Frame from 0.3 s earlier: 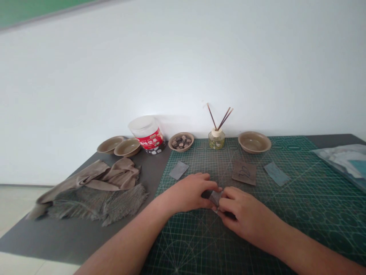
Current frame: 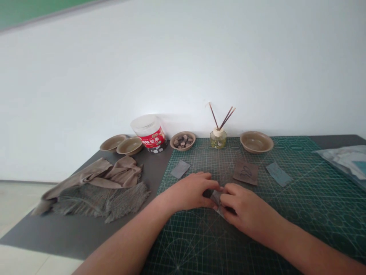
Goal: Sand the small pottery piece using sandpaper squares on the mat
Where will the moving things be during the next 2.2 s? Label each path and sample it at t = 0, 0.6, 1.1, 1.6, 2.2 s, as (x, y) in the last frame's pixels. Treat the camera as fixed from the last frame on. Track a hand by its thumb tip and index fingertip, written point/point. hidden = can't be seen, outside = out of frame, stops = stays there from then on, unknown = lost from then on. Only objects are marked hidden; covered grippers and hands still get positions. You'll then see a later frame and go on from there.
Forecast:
right hand: (224, 208)/(225, 212) (228, 211)/(229, 215) (227, 205)/(229, 210) (227, 207)/(225, 212) (231, 203)/(228, 207)

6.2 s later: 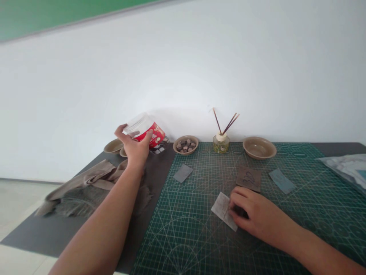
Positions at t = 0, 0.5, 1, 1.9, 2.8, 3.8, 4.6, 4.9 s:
gray sandpaper square: (225, 211) (225, 211) (225, 213) (227, 212) (225, 209) (225, 208) (231, 212) (233, 208)
small brown pottery piece: hidden hidden hidden hidden hidden hidden (231, 199) (235, 190)
right hand: (235, 211)/(236, 215) (235, 212)/(237, 216) (232, 214)/(231, 215) (237, 217)/(239, 221) (234, 215)/(238, 218) (232, 216)/(235, 220) (231, 204)/(237, 210) (236, 197)/(237, 194)

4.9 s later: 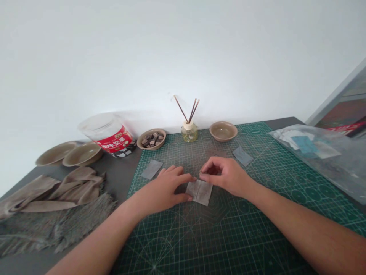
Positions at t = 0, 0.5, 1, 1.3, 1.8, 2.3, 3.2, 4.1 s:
gray sandpaper square: (199, 192) (200, 191) (200, 191) (200, 191) (200, 191) (195, 190) (209, 172) (203, 175)
small brown pottery piece: (201, 175) (197, 174) (196, 176) (194, 177) (198, 178) (185, 165) (188, 166) (194, 176)
left hand: (192, 199)/(196, 184) (195, 180)/(195, 176) (193, 184)/(192, 174) (191, 187)/(190, 177) (193, 185)/(198, 179) (185, 167)/(187, 163) (190, 171)/(187, 170) (198, 183)/(197, 175)
right hand: (201, 181)/(203, 178) (198, 178)/(198, 172) (200, 178)/(202, 173) (200, 178)/(197, 176) (200, 184)/(200, 179) (200, 202)/(196, 182) (205, 177)/(211, 178) (200, 181)/(192, 176)

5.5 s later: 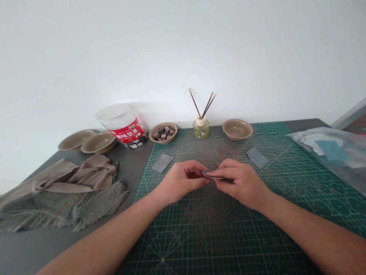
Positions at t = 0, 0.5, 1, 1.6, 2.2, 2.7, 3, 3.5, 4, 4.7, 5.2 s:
gray sandpaper square: (216, 177) (217, 181) (217, 182) (218, 179) (215, 173) (209, 178) (210, 179) (209, 178) (209, 179) (211, 176) (222, 167)
small brown pottery piece: (206, 176) hidden hidden (205, 175) (204, 169) hidden hidden hidden hidden hidden (199, 162)
left hand: (211, 184)/(209, 177) (211, 185)/(210, 179) (212, 186)/(210, 180) (211, 184)/(206, 177) (208, 173)/(205, 170) (207, 176)/(204, 173) (207, 177)/(202, 175) (207, 176)/(202, 175) (208, 173)/(202, 173) (208, 170)/(201, 173) (201, 165)/(196, 162)
right hand: (216, 182)/(205, 177) (215, 184)/(203, 179) (215, 184)/(203, 179) (217, 180)/(206, 174) (215, 176)/(204, 168) (212, 179)/(201, 169) (214, 179)/(201, 169) (215, 179)/(202, 167) (217, 177)/(203, 165) (216, 175)/(203, 164) (221, 168)/(210, 156)

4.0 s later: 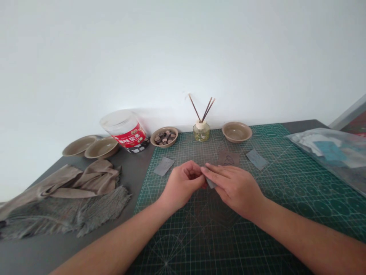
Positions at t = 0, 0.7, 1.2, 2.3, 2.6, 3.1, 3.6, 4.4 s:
gray sandpaper square: (210, 182) (212, 179) (223, 169) (213, 181) (212, 182) (217, 173) (214, 184) (223, 169)
small brown pottery piece: hidden hidden (200, 165) (204, 172) (203, 172) (204, 169) (203, 175) (202, 169)
left hand: (209, 176)/(203, 176) (210, 173)/(203, 176) (202, 168)/(198, 165) (209, 176)/(205, 177) (209, 175)/(204, 177) (208, 174)/(201, 175) (208, 178)/(201, 180) (206, 174)/(197, 177)
right hand: (219, 179)/(204, 168) (217, 178)/(205, 167) (222, 170)/(211, 159) (219, 179)/(205, 170) (219, 179)/(206, 170) (223, 174)/(209, 163) (220, 181)/(204, 168) (218, 174)/(226, 177)

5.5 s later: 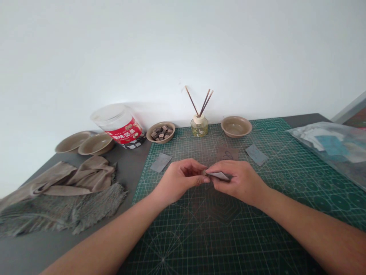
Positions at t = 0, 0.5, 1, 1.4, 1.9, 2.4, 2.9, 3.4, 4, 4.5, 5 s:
gray sandpaper square: (218, 176) (220, 175) (218, 177) (219, 180) (218, 179) (219, 181) (219, 180) (219, 172) (215, 187) (218, 189) (217, 185)
small brown pottery piece: (204, 173) (205, 174) (204, 175) hidden hidden hidden hidden (196, 162) (200, 166) (208, 174) (205, 168)
left hand: (211, 181)/(208, 174) (210, 180)/(209, 175) (210, 182)/(209, 177) (209, 185)/(209, 179) (208, 183)/(210, 176) (208, 182)/(210, 174) (211, 185)/(210, 178) (197, 164)/(200, 159) (203, 170)/(201, 166) (207, 179)/(208, 176) (203, 171)/(206, 166)
right hand: (214, 180)/(206, 176) (214, 179)/(205, 175) (213, 181)/(204, 177) (213, 182)/(203, 178) (213, 181)/(203, 176) (214, 181)/(204, 176) (214, 181)/(204, 177) (214, 178)/(213, 176) (210, 184)/(209, 165) (213, 178)/(211, 176) (218, 200)/(213, 174)

